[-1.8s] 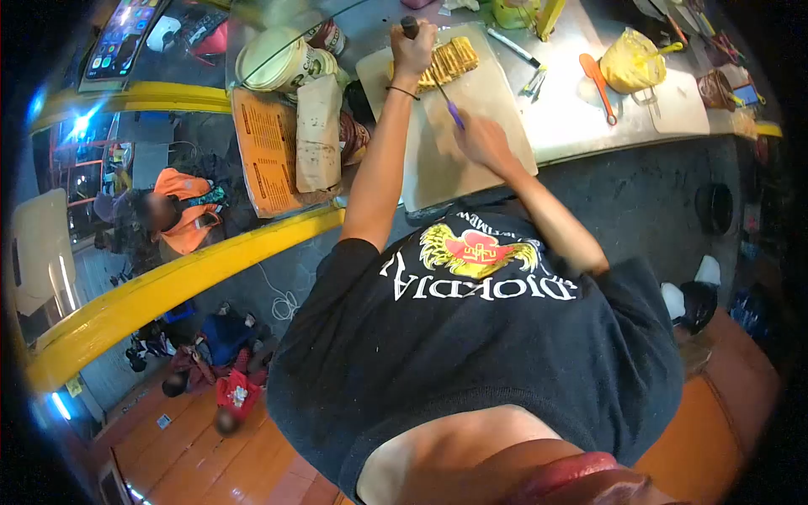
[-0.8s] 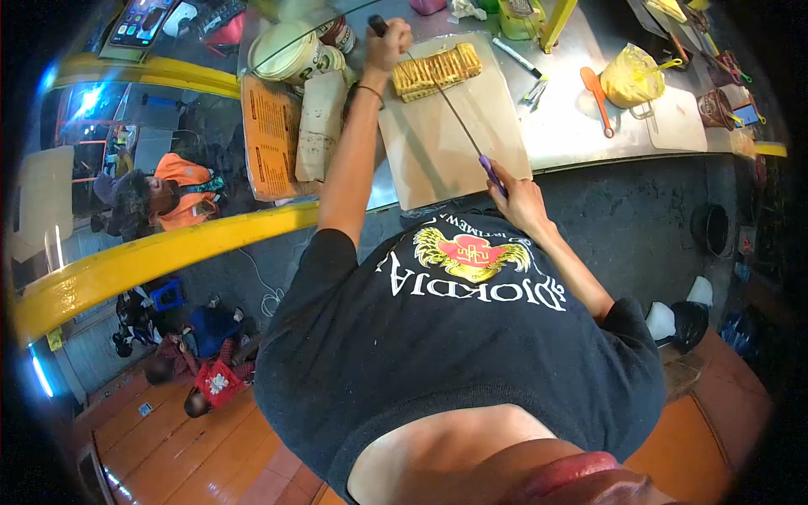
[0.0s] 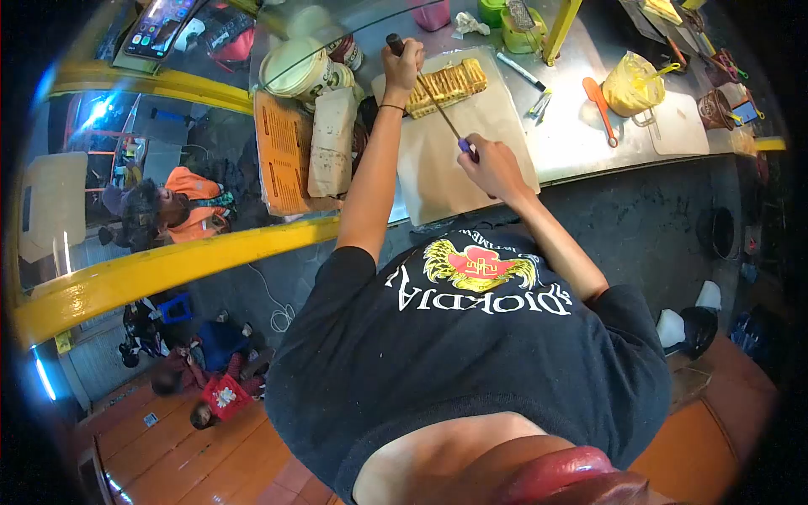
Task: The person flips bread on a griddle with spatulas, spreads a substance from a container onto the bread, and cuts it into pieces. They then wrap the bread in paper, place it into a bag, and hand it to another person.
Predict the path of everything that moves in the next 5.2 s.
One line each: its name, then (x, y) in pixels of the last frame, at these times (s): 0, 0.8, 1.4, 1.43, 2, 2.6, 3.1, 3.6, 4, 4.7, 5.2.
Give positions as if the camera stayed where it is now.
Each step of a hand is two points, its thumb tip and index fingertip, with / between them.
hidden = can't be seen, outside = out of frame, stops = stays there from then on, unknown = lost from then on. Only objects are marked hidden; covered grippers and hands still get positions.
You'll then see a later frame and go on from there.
purple-handled knife: (448, 121) (443, 118) (441, 123) (444, 129) (444, 130) (468, 154) (517, 124) (574, 126) (580, 137) (578, 119) (578, 119)
carving fork with dark wooden handle: (399, 52) (406, 59) (406, 61) (406, 61) (401, 59) (405, 61) (380, 95) (513, 128) (580, 163) (566, 133) (566, 133)
toasted ridged bread loaf: (444, 86) (444, 86) (444, 86) (444, 86) (444, 86) (444, 86) (444, 86) (444, 86) (444, 86) (444, 86) (464, 119)
left hand: (420, 38)/(407, 57) (423, 45)/(412, 64) (424, 47)/(412, 66) (423, 46)/(412, 66) (418, 44)/(408, 65) (426, 46)/(417, 65) (377, 68)/(382, 84) (538, 108)/(535, 108) (499, 185)/(486, 155) (420, 189)/(419, 187) (426, 189)/(410, 169)
right hand: (464, 147)/(470, 148) (451, 139)/(460, 133) (448, 140)/(455, 133) (451, 145)/(458, 138) (453, 149)/(456, 142) (479, 170)/(474, 175) (528, 149)/(520, 130) (591, 141)/(587, 154) (578, 146)/(579, 160) (498, 191)/(486, 169) (516, 178)/(513, 176)

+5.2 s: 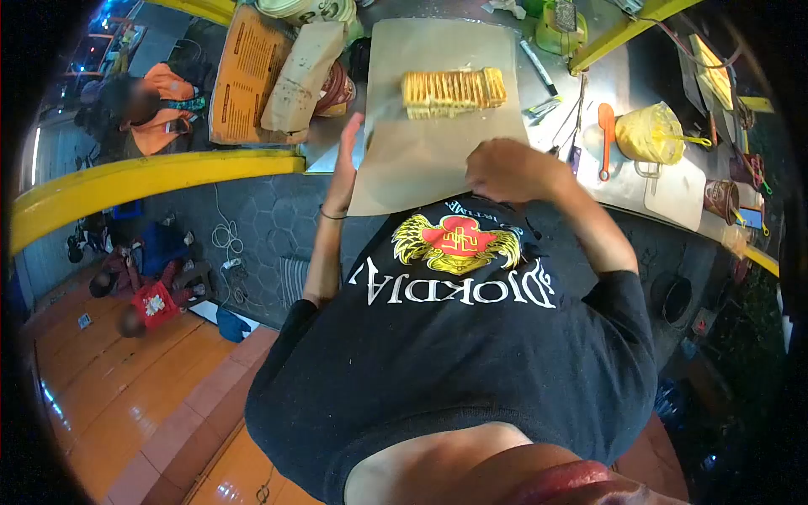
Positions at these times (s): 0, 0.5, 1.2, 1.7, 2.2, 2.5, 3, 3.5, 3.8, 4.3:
brown wrapping paper sheet: (439, 124) (439, 94) (451, 109) (463, 93) (464, 101) (464, 100) (459, 100) (457, 99) (457, 97) (463, 93)
small metal stapler: (542, 110) (542, 110) (542, 110) (542, 110) (542, 110) (542, 110) (533, 109) (512, 110) (512, 108) (524, 106)
left hand: (384, 152)/(375, 126) (410, 76)/(378, 46) (440, 126)/(433, 81) (479, 70)/(491, 67) (522, 86)/(518, 81) (518, 90)/(515, 86) (522, 93)/(517, 88) (519, 92)/(512, 89) (518, 93)/(510, 86) (498, 83)/(492, 81)
right hand: (483, 175)/(481, 170) (477, 118)/(447, 63) (493, 120)/(461, 77) (534, 101)/(531, 91) (509, 99)/(516, 92) (520, 103)/(524, 94) (548, 117)/(544, 101) (517, 115)/(525, 100) (513, 108)/(519, 107) (525, 111)/(526, 94)

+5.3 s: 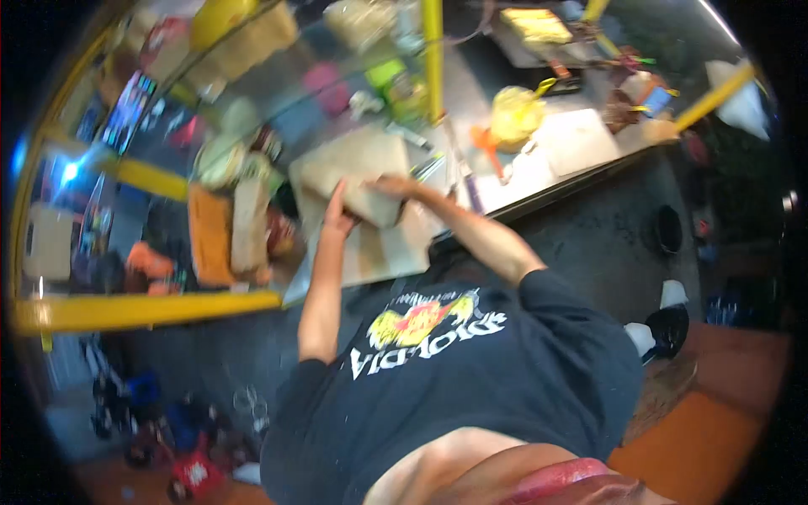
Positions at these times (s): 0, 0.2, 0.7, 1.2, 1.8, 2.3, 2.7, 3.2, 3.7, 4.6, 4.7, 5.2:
brown wrapping paper sheet: (353, 198) (355, 190) (369, 178) (619, 147) (739, 204) (749, 165) (732, 106) (668, 40) (628, 21) (604, 22) stops
left hand: (342, 175)/(360, 176) (344, 170)/(362, 177) (352, 168)/(361, 164) (584, 162)/(577, 141) (724, 207)/(719, 198) (731, 153)/(725, 148) (680, 110)/(675, 102) (638, 99)/(627, 100) (629, 72)/(624, 76) (618, 51)/(609, 47) (619, 41)/(616, 44) (618, 39)/(619, 48)
right hand: (362, 182)/(373, 183) (356, 187)/(375, 195) (370, 202)/(384, 172) (566, 189)/(583, 153) (715, 213)/(718, 207) (734, 171)/(733, 168) (719, 111)/(715, 104) (657, 46)/(658, 42) (620, 32)/(623, 30) (599, 33)/(602, 32) stops

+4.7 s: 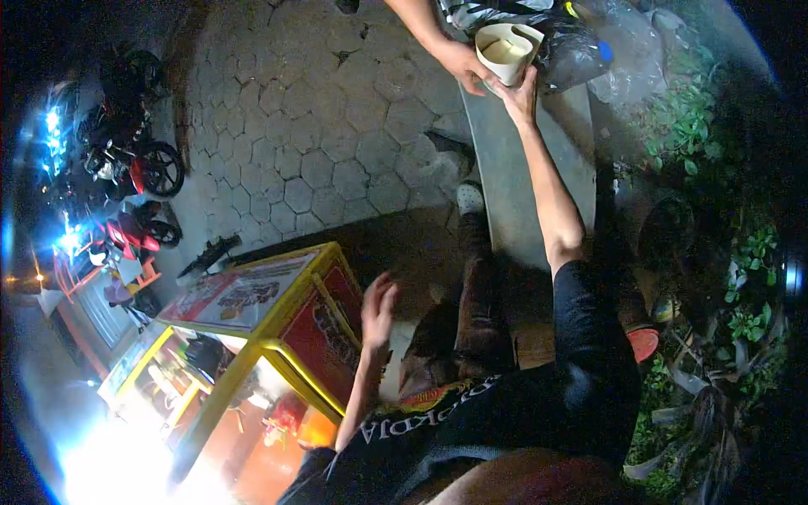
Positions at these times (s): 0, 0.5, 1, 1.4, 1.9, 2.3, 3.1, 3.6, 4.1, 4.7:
brown wrapping paper sheet: (509, 57) (520, 65) (505, 98) hidden hidden hidden hidden hidden hidden hidden
metal spatula with orange-brown handle: (211, 390) (211, 390) (211, 390) (211, 390) (211, 390) (211, 390) (211, 390) (205, 407) (188, 388) (194, 394)
metal spatula with dark handle: hidden hidden hidden hidden hidden hidden (228, 410) (204, 397) (217, 411) (206, 414)
pale ridged bread loaf: (188, 370) (188, 370) (188, 370) (188, 370) (188, 370) (188, 370) (188, 370) (188, 370) (202, 386) (211, 401)
left hand: (385, 287)/(384, 277) (453, 217)/(454, 228) (387, 392)/(393, 392) (408, 451)/(410, 448) (447, 414)/(452, 411) (349, 426)/(352, 423) (214, 402)/(219, 388) (209, 415)/(213, 410) (193, 398)/(196, 389) (196, 403)/(198, 396)
right hand: (489, 77)/(520, 60) (497, 82)/(519, 59) (462, 175)/(467, 163) (347, 421)/(353, 412) (351, 380)/(350, 375) (379, 407)/(383, 409) (231, 420)/(230, 416) (207, 406)/(204, 402) (220, 424)/(216, 418) (206, 428)/(206, 421)

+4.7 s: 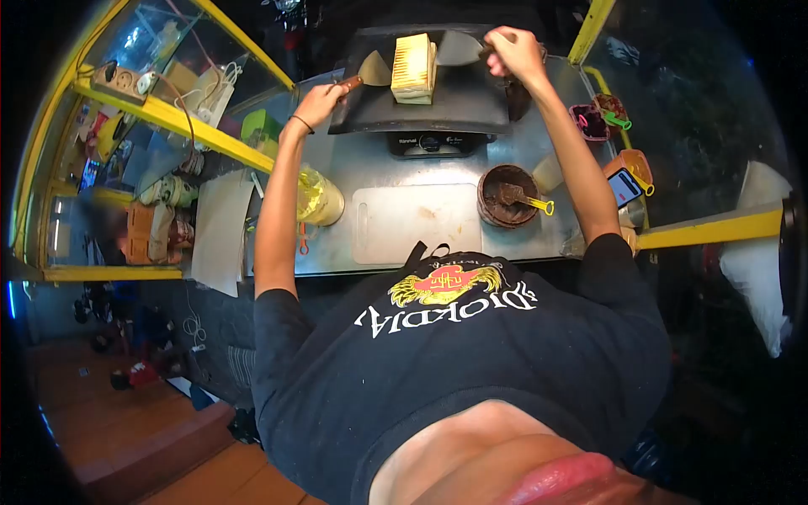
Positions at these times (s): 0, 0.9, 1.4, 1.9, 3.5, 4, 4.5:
metal spatula with orange-brown handle: (364, 76) (389, 86) (383, 77) (365, 60) (380, 127) stops
metal spatula with dark handle: (470, 50) (475, 95) (459, 78) (436, 35) (447, 66) stops
pale ridged bread loaf: (412, 63) (425, 65) (425, 63) (399, 57) (414, 56) (410, 68) (430, 47)
left hand: (347, 85)/(341, 99) (378, 99)/(368, 106) (368, 82)/(363, 99) (346, 63)/(341, 79) (375, 174)/(394, 168) (257, 255)/(275, 261) (244, 238)/(227, 227)
right hand: (488, 34)/(484, 41) (502, 77)/(495, 82) (475, 59)/(472, 69) (457, 21)/(462, 24) (459, 50)/(461, 55) (448, 47)/(451, 51) (450, 51)/(450, 64)

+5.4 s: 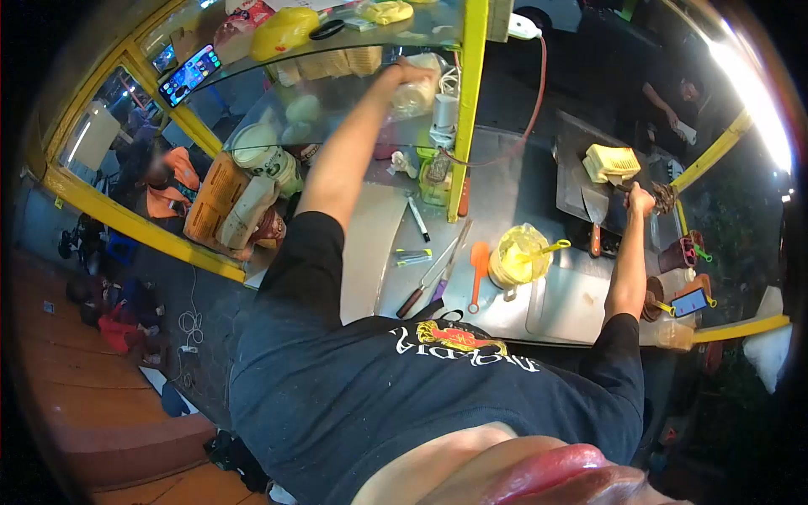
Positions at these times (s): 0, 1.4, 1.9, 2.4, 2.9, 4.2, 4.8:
metal spatula with orange-brown handle: (596, 220) (596, 220) (596, 220) (596, 220) (598, 221) (586, 152) (586, 165)
metal spatula with dark handle: (624, 186) (625, 186) (626, 186) (622, 180) (628, 181) (661, 178) (642, 216)
pale ridged bread loaf: (614, 159) (614, 161) (627, 171) (625, 171) (627, 169) (642, 182) (642, 182)
bread loaf in clear plastic bag: (414, 86) (354, 148) (540, 295) stops
left hand: (431, 73)/(408, 65) (353, 154)/(381, 137) (560, 282)/(571, 268) (570, 302)/(564, 270) (595, 230)/(598, 243) (588, 160)/(578, 169) (590, 174)/(579, 183)
right hand: (633, 179)/(631, 185) (632, 179)/(631, 186) (637, 184)/(636, 187) (633, 178)/(632, 182) (636, 178)/(634, 180) (669, 194)/(669, 188) (661, 211)/(657, 215)

